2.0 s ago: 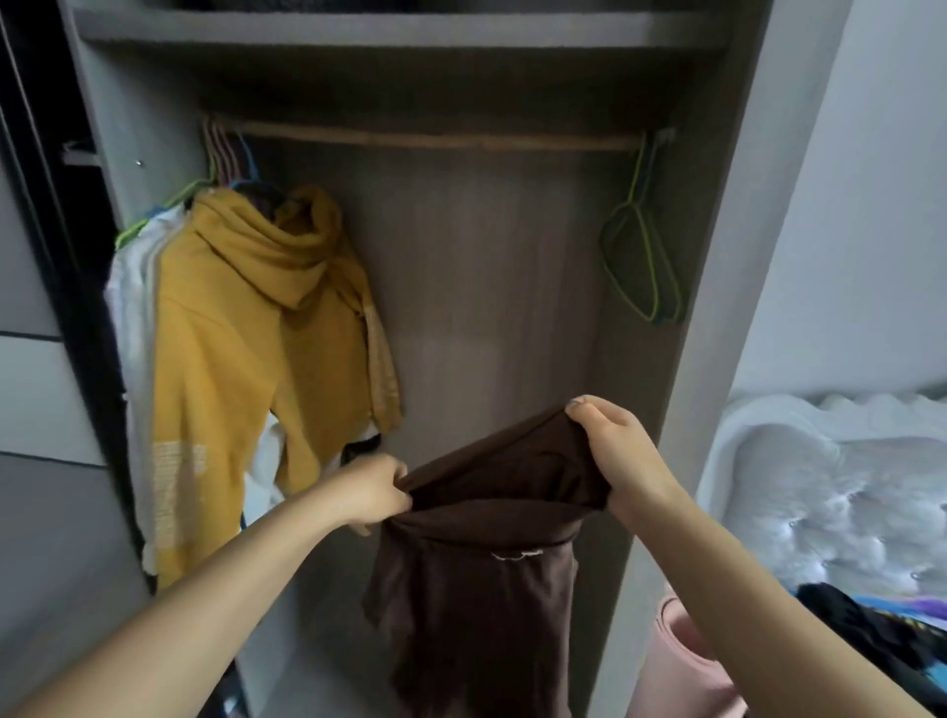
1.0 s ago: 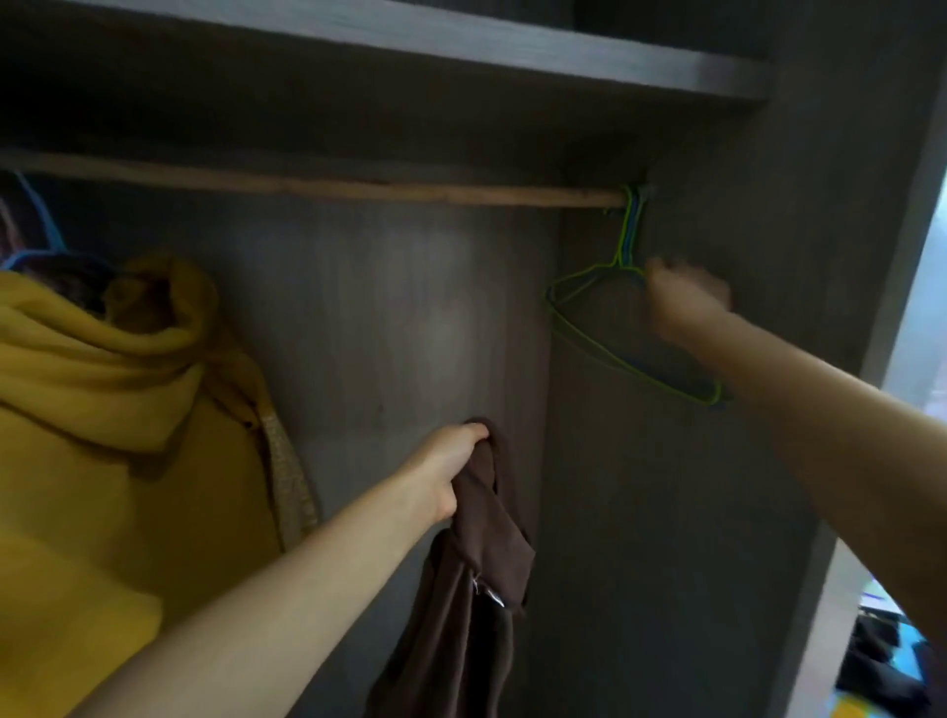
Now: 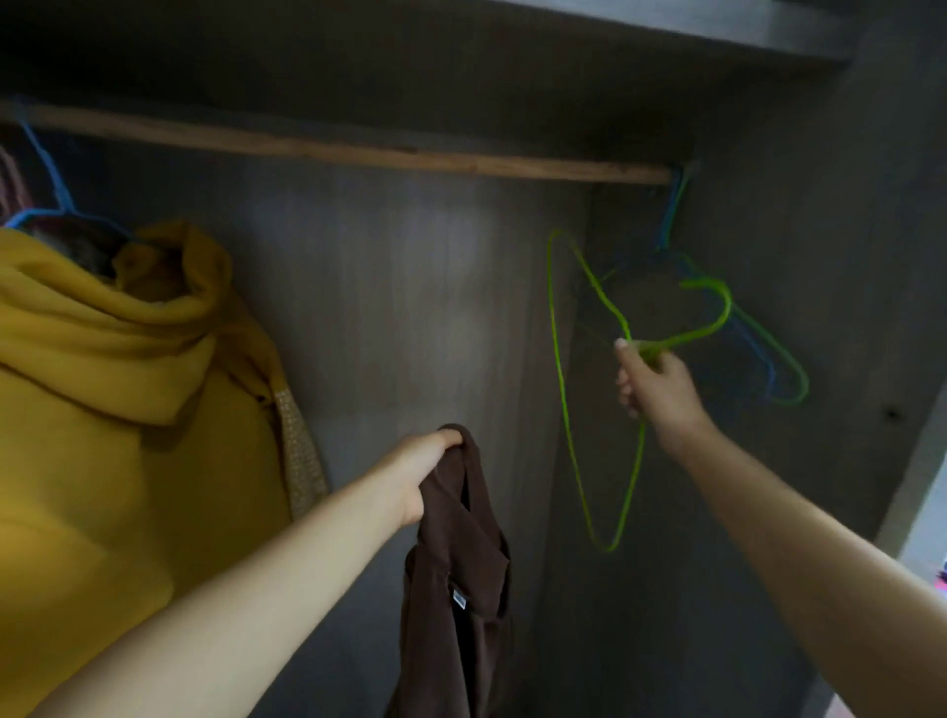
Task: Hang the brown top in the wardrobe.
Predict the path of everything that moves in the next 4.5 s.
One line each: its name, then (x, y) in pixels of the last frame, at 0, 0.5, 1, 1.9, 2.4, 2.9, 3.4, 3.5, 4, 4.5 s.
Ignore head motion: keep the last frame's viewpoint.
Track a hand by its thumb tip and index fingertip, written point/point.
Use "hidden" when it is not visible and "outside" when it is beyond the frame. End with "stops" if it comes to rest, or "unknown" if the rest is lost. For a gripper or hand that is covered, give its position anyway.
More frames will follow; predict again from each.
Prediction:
brown top: (454, 592) (407, 662) (441, 652) (494, 670) (469, 680) outside (295, 489) (242, 472) (146, 402) (104, 448)
lime green hanger: (607, 378) (567, 404) (460, 513) (477, 504) (497, 504) (444, 482) (212, 240) (159, 172) (74, 200) (61, 206)
left hand: (466, 443)/(474, 461) (434, 485)/(434, 509) (323, 449)/(321, 452) (377, 566)/(358, 523) (330, 452)/(343, 458) (488, 587)/(479, 525) (211, 329)/(216, 303) (155, 259)/(168, 244) (39, 282)/(44, 246) (307, 376)/(316, 339)
right hand: (622, 342)/(616, 361) (645, 416)/(593, 457) (485, 495)/(506, 561) (475, 492)/(460, 515) (488, 490)/(473, 509) (429, 481)/(416, 486) (184, 259)/(232, 266) (131, 203)/(209, 166) (47, 239)/(114, 222) (398, 384)/(408, 347)

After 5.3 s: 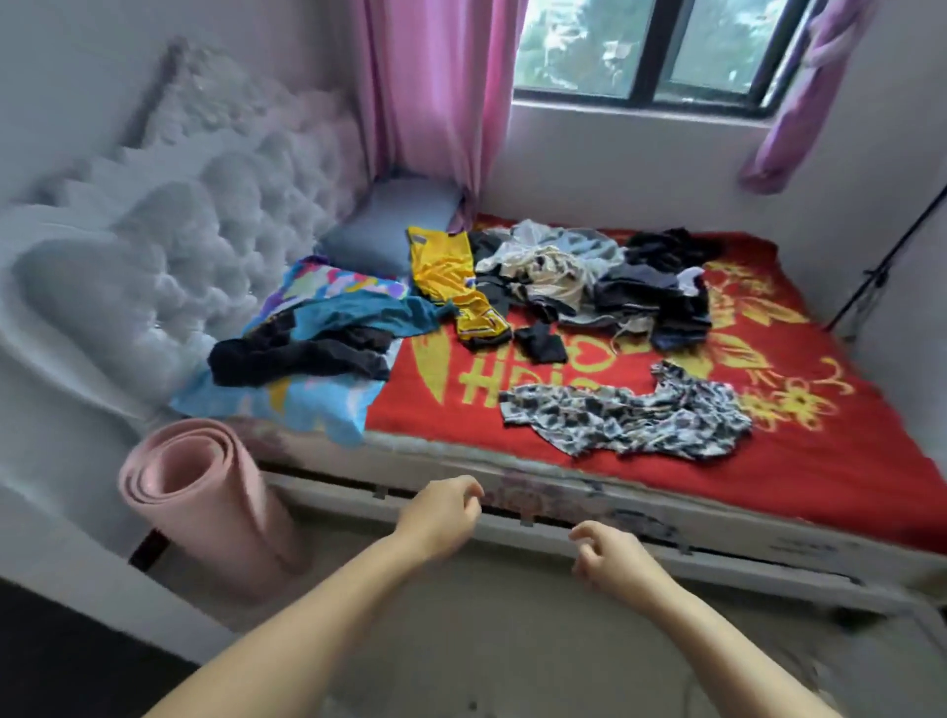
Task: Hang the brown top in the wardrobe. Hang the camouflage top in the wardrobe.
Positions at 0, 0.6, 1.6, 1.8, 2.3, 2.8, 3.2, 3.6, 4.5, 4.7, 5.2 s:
camouflage top: (629, 419) (629, 419) (625, 412) (618, 376) (545, 239) (455, 202) (497, 389) (380, 654) hidden hidden outside
left hand: (471, 495)/(483, 492) (571, 412)/(576, 419) (511, 387)/(522, 390) (503, 325)/(515, 325) (549, 312)/(519, 318) (449, 256)/(455, 255) (315, 279)/(339, 266) outside unknown
right hand: (583, 544)/(565, 538) (667, 456)/(653, 458) (564, 378)/(563, 383) (563, 321)/(563, 326) (561, 115)/(560, 117) (482, 67)/(460, 62) (482, 430)/(440, 425) (169, 535)/(173, 580) unknown

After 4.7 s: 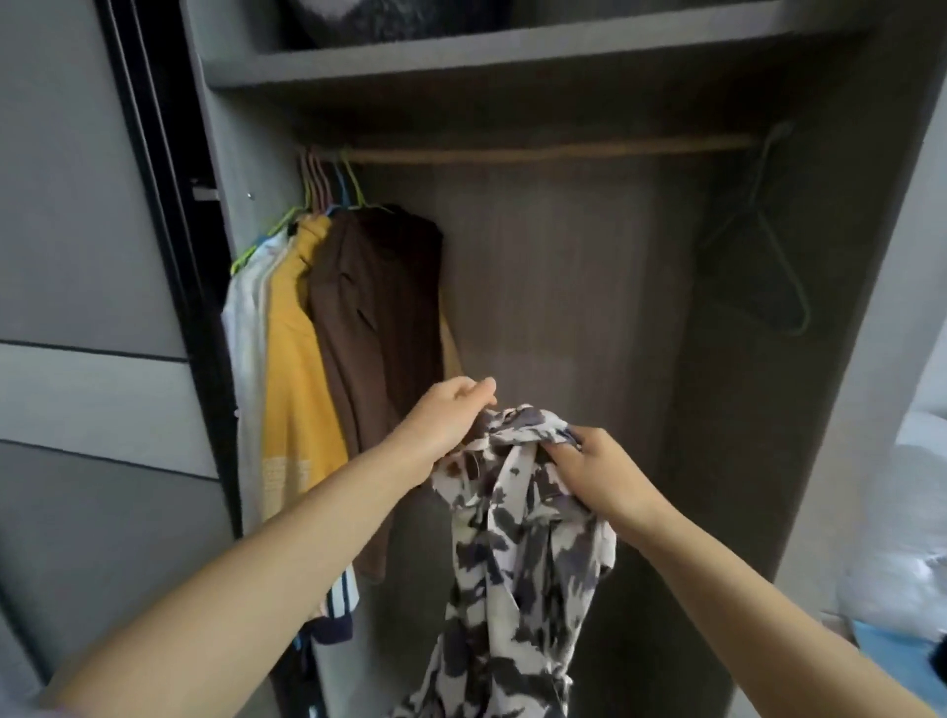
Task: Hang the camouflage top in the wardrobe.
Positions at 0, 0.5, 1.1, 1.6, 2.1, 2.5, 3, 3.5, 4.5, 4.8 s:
camouflage top: (515, 563) (583, 483) (526, 461) (505, 455) (570, 433) (593, 401) (560, 375) (500, 442) (453, 459) (460, 475)
blue hanger: hidden hidden (721, 258) (721, 258) (721, 258) (721, 258) (743, 256) (619, 427) (515, 436) (501, 441)
left hand: (493, 375)/(499, 406) (594, 484)/(582, 452) (583, 364)/(581, 376) (515, 371)/(528, 394) (572, 397)/(581, 378) (581, 309)/(573, 323) (578, 305)/(560, 313) (526, 343)/(521, 339) (503, 396)/(494, 399) (492, 404)/(486, 407)
right hand: (536, 433)/(535, 462) (615, 359)/(590, 371) (556, 414)/(571, 431) (571, 365)/(556, 395) (585, 323)/(565, 350) (692, 285)/(690, 304) (761, 216)/(764, 210) (624, 371)/(603, 378) (499, 487)/(505, 482) (480, 506)/(481, 516)

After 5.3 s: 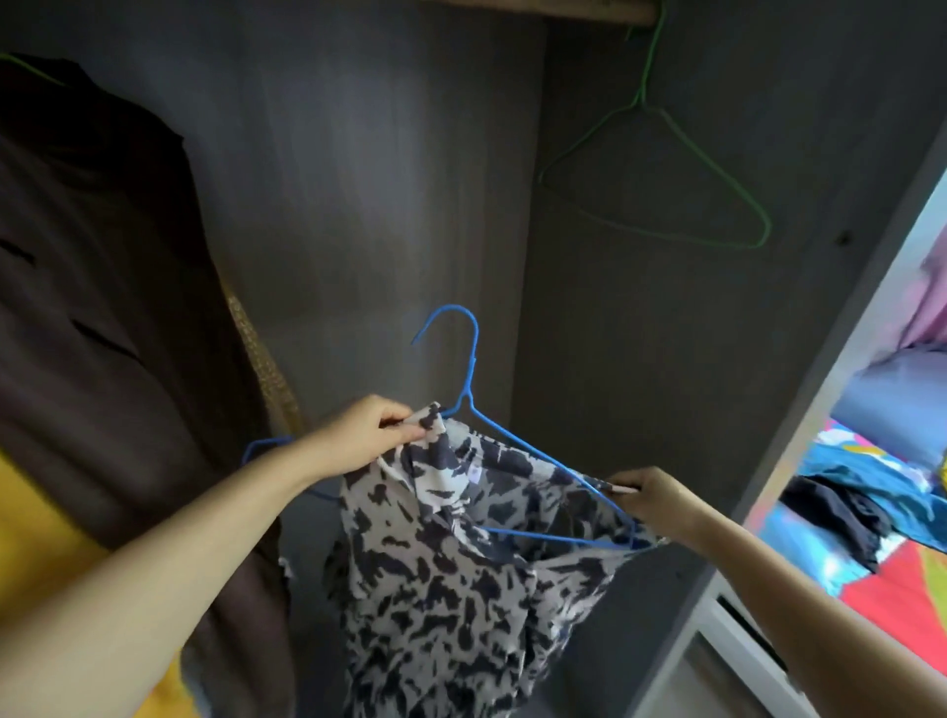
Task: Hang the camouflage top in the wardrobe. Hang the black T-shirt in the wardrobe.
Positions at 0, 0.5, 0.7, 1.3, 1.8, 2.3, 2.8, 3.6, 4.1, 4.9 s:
camouflage top: (459, 577) (506, 565) (505, 564) (495, 461) (468, 414) (357, 317) (239, 367) hidden hidden hidden
blue hanger: (462, 466) (512, 478) (507, 463) (433, 326) (439, 277) (198, 67) outside hidden hidden hidden
left hand: (422, 431)/(397, 449) (466, 466)/(467, 462) (466, 435)/(461, 441) (345, 315)/(352, 330) (288, 271)/(287, 304) (227, 137)/(234, 129) outside (882, 516)/(893, 512) outside (789, 458)/(793, 465)
right hand: (605, 497)/(603, 507) (613, 491)/(605, 494) (572, 493)/(551, 481) (617, 314)/(646, 338) (552, 268)/(591, 296) (310, 98)/(333, 158) outside (917, 538)/(884, 497) outside (877, 485)/(859, 481)

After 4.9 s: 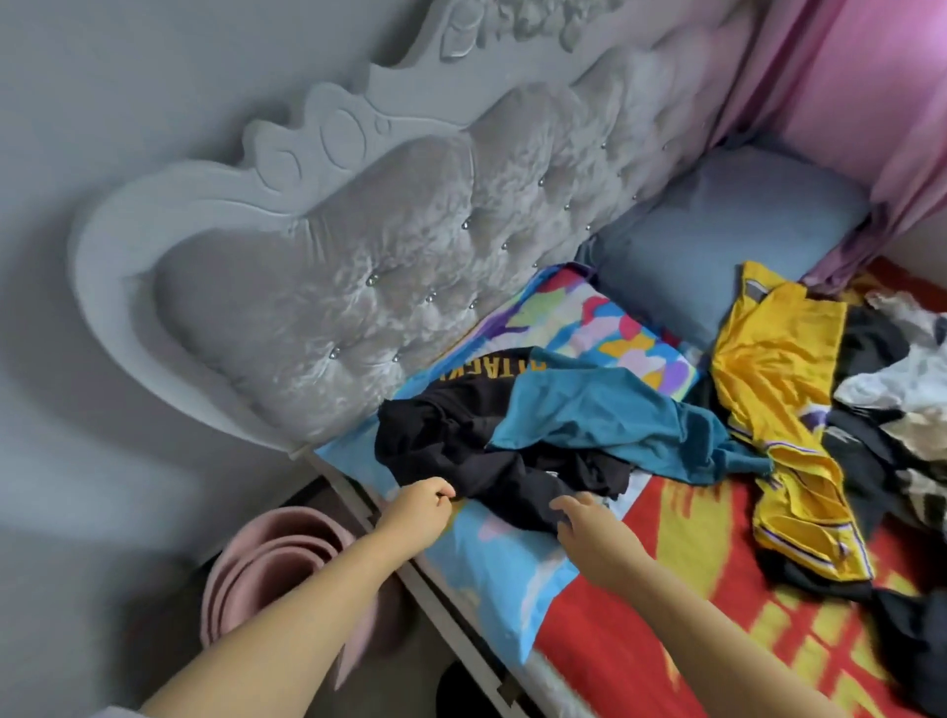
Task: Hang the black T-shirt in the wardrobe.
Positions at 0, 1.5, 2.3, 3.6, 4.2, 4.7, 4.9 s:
black and teal T-shirt: (547, 429) (567, 487) hidden hidden hidden hidden hidden
left hand: (441, 495)/(455, 495) (507, 397)/(483, 420) unknown
right hand: (563, 519)/(550, 498) (642, 293)/(632, 299) unknown

